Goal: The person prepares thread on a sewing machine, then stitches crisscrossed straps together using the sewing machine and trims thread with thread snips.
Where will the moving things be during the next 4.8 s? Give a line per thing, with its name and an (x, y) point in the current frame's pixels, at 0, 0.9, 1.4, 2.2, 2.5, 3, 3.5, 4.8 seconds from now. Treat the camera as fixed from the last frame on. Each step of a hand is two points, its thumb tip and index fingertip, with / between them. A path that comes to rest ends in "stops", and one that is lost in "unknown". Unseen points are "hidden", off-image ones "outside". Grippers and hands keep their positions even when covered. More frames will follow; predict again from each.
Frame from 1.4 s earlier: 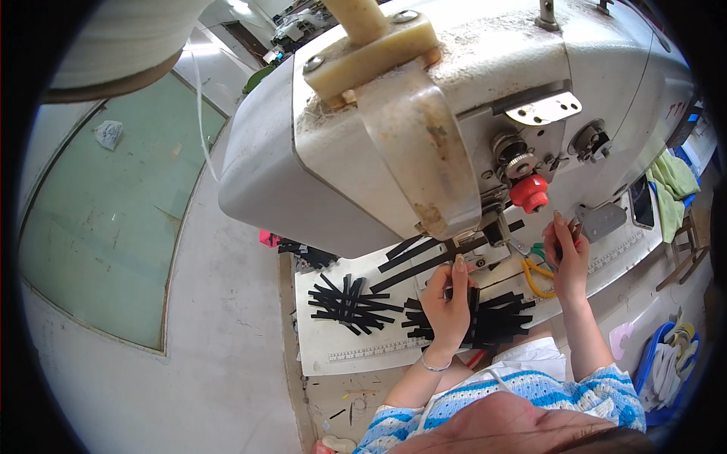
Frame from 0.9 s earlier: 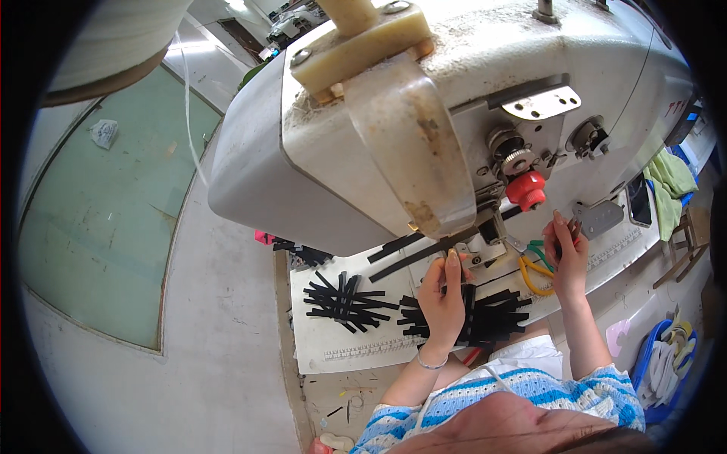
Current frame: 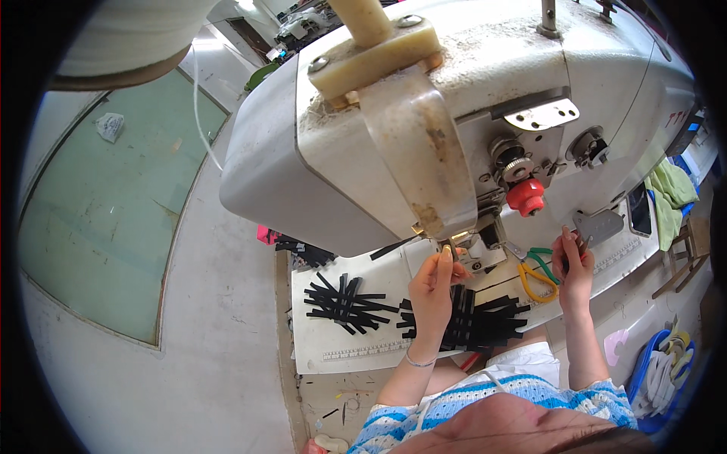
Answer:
linked set of black straps: (409, 241) (414, 243) (409, 243) (422, 264) (424, 265) (424, 264) (423, 265) (453, 255)
small red thread snips: (580, 245) (581, 246) (555, 254) (479, 283) (494, 273) (500, 272) (506, 271) (566, 246)
left hand: (446, 254)/(460, 257) (438, 247)/(455, 255) (387, 194)/(397, 182) (408, 240)/(412, 249) (408, 236)/(413, 248) (408, 237)/(414, 245) (404, 244)/(411, 250) (447, 258)/(448, 257)
right hand: (568, 231)/(559, 248) (569, 232)/(560, 249) (543, 240)/(533, 259) (454, 283)/(445, 293) (470, 268)/(458, 283) (478, 267)/(467, 282) (485, 267)/(472, 278) (556, 232)/(533, 244)

